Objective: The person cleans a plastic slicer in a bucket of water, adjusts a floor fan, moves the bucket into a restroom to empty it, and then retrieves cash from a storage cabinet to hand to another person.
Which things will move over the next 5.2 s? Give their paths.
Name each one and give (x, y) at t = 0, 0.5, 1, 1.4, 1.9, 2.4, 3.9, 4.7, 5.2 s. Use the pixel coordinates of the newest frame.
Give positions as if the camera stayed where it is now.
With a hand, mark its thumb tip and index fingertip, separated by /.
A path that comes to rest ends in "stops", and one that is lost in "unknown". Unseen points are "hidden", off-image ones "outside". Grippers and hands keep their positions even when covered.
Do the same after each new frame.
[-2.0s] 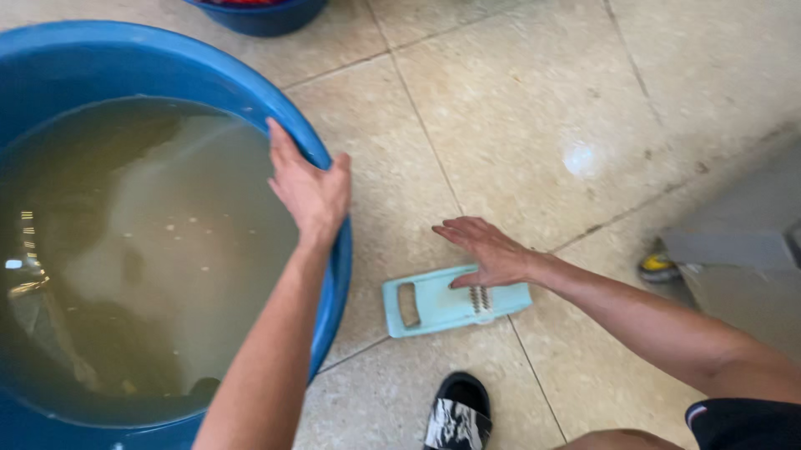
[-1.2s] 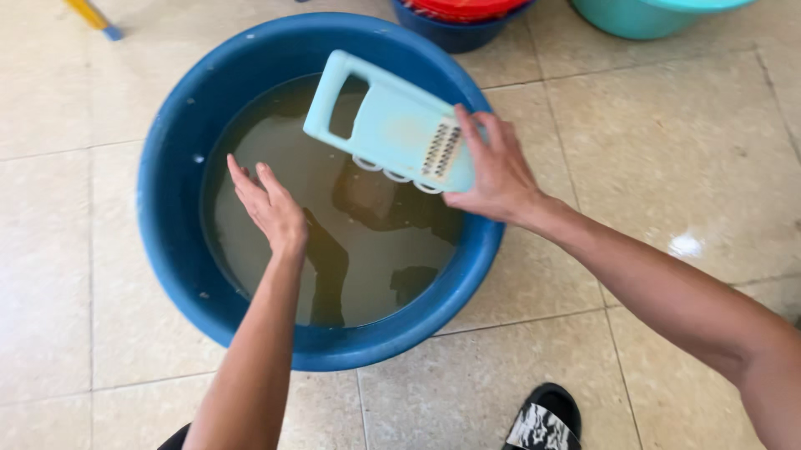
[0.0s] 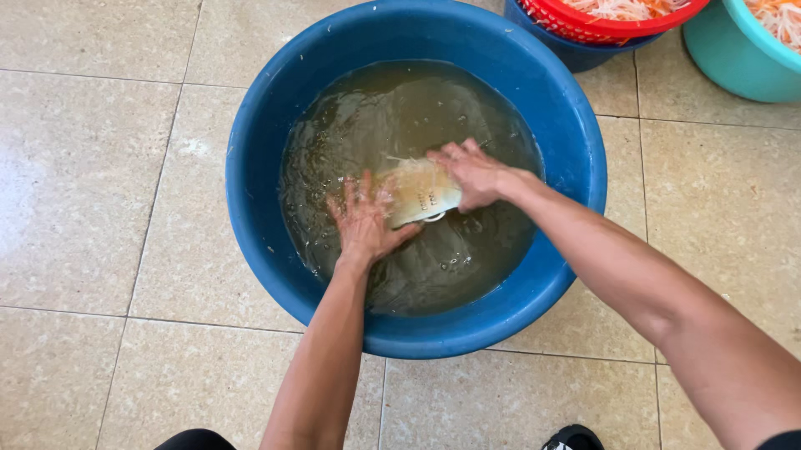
light blue plastic slicer: (403, 194) (430, 156) (385, 150) (401, 171) (432, 99) (457, 102) (494, 122) hidden hidden
left hand: (414, 236)/(390, 183) (431, 218)/(386, 143) (373, 175)/(373, 163) (374, 184)/(372, 189) (369, 171)/(368, 167) (378, 157)/(382, 153) (413, 93)/(407, 122) unknown
right hand: (465, 207)/(429, 151) (484, 167)/(429, 94) (425, 176)/(434, 151) (422, 191)/(425, 180) (473, 120)/(472, 87) (486, 106)/(472, 63) (519, 164)/(529, 119) unknown

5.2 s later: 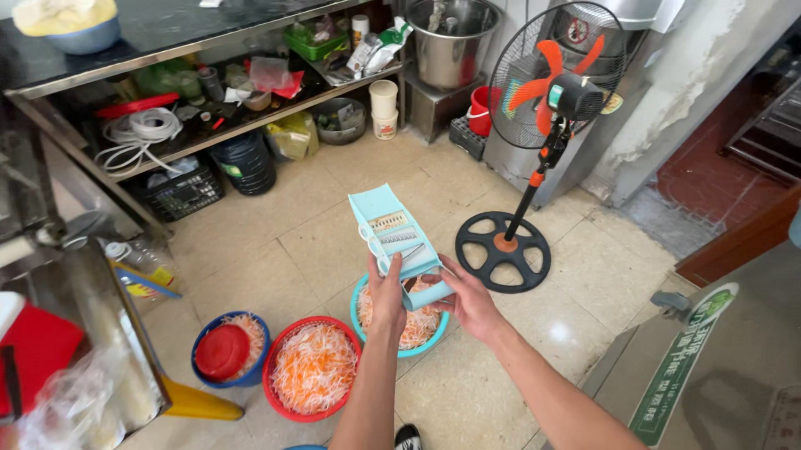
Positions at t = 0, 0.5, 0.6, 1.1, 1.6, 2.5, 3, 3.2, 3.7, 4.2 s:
light blue plastic slicer: (398, 243) (471, 124) (480, 111) (437, 46) (378, 35) (343, 63) (338, 52) (338, 52) hidden hidden
left hand: (397, 255)/(378, 241) (457, 138)/(443, 139) (449, 131)/(443, 131) (389, 68)/(388, 73) (348, 38)/(349, 40) (315, 42)/(314, 48) (291, 78)/(291, 84) (295, 107)/(292, 114) (381, 212)/(375, 221) (421, 256)/(420, 265)
right hand: (445, 270)/(435, 255) (508, 158)/(499, 156) (513, 143)/(503, 143) (458, 69)/(451, 72) (395, 48)/(391, 51) (346, 65)/(348, 67) (318, 70)/(317, 77) (291, 91)/(287, 101) (339, 212)/(337, 224) (361, 270)/(350, 275)

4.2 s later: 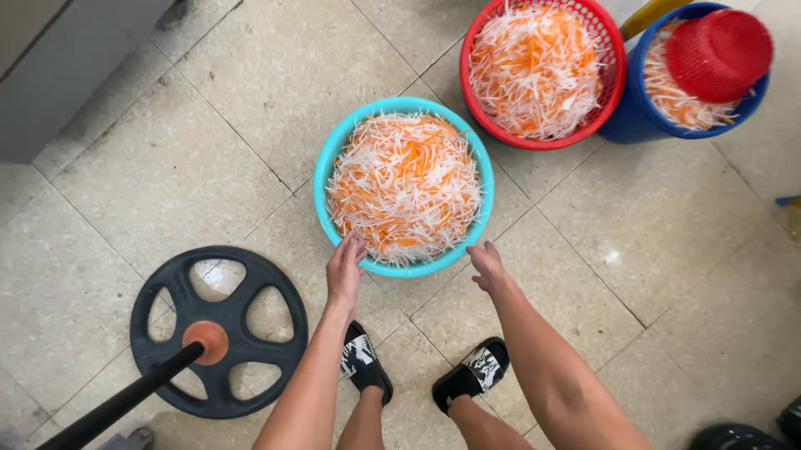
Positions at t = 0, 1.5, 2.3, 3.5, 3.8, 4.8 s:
black and orange floor fan: (182, 359) (182, 359) (182, 359) outside outside (298, 438)
left hand: (350, 240)/(355, 231) (454, 205)/(447, 181) unknown
right hand: (469, 244)/(486, 239) (663, 347)/(684, 362) outside outside outside unknown

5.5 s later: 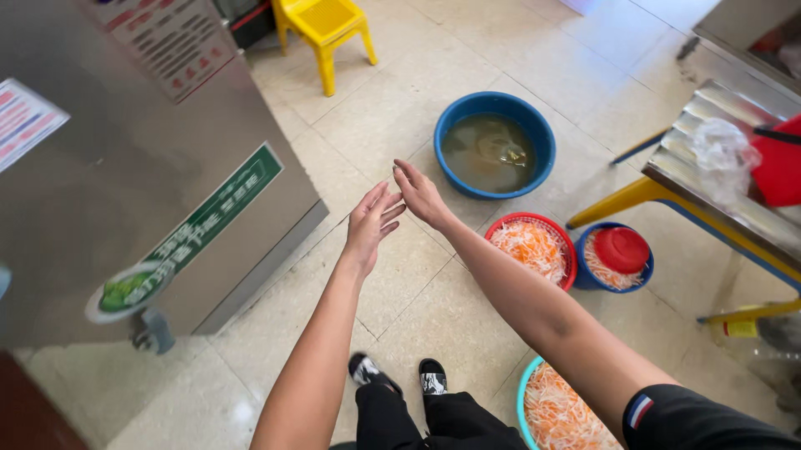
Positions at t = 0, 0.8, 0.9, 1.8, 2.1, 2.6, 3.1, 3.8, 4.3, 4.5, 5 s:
large blue plastic basin: (494, 145) (494, 145) (494, 145) (485, 155) (471, 165) (433, 204) (400, 245) (353, 317) (304, 371) (289, 387) (270, 409)
left hand: (385, 193)/(386, 182) (426, 130)/(432, 136) (431, 129)/(437, 134) (405, 166)/(413, 170) (390, 172)/(399, 176) (363, 198)/(373, 202) (328, 235)/(339, 238) (270, 292)/(300, 303) (205, 345)/(237, 357) (184, 366)/(214, 377) (98, 398)/(132, 406)
right hand: (397, 173)/(398, 159) (480, 190)/(482, 200) (479, 194)/(479, 202) (467, 203)/(466, 206) (444, 213)/(441, 218) (398, 257)/(398, 266) (371, 306)/(371, 309) (310, 381)/(313, 381) (257, 434)/(261, 433) outside outside

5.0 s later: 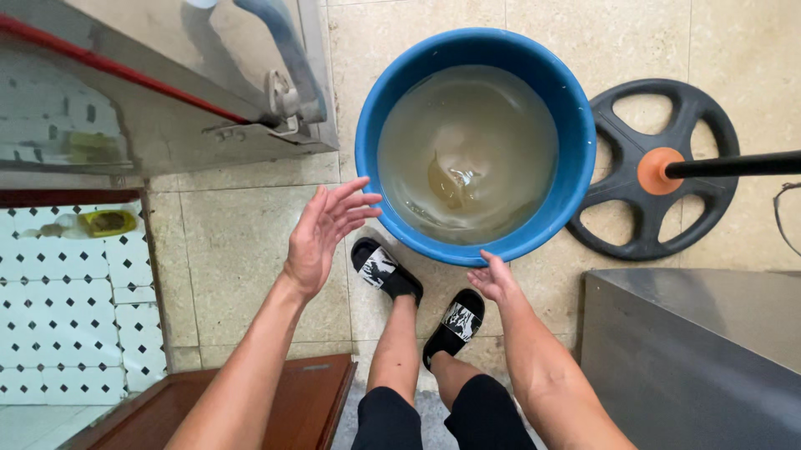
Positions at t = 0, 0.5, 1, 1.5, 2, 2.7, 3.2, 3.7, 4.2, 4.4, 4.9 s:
left hand: (318, 189)/(368, 180) (219, 330)/(273, 291) outside unknown
right hand: (480, 249)/(473, 257) (479, 223)/(479, 218) (277, 241)/(276, 226) unknown

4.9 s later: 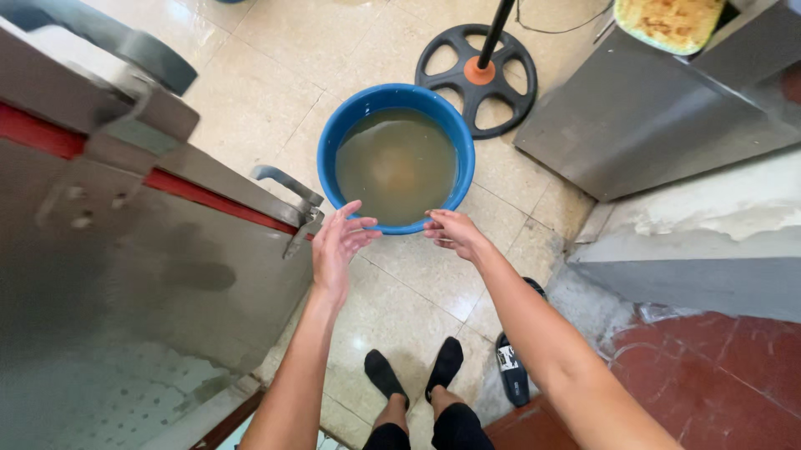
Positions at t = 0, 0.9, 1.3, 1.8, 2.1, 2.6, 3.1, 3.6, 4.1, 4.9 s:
large blue plastic basin: (396, 159) (400, 163) (402, 162) (406, 174) (407, 191) (416, 238) (412, 282) (401, 315) (410, 339) (410, 339)
clear bottle of yellow liquid: (268, 433) (268, 433) (268, 433) (268, 433) (268, 433) (268, 433) (268, 433) (264, 432) (261, 432) outside
left hand: (339, 214)/(358, 204) (361, 195)/(371, 186) (364, 200)/(375, 191) (365, 210)/(373, 203) (367, 237)/(375, 231) (353, 294)/(363, 290) (326, 361)/(337, 350) (289, 449)/(289, 419) outside/(257, 445) outside
right hand: (432, 213)/(427, 215) (428, 219)/(432, 214) (431, 223)/(430, 220) (434, 240)/(432, 239) (429, 264)/(429, 262) (417, 320)/(419, 319) (397, 364)/(397, 360) (375, 397)/(376, 392) (345, 429)/(348, 419) outside

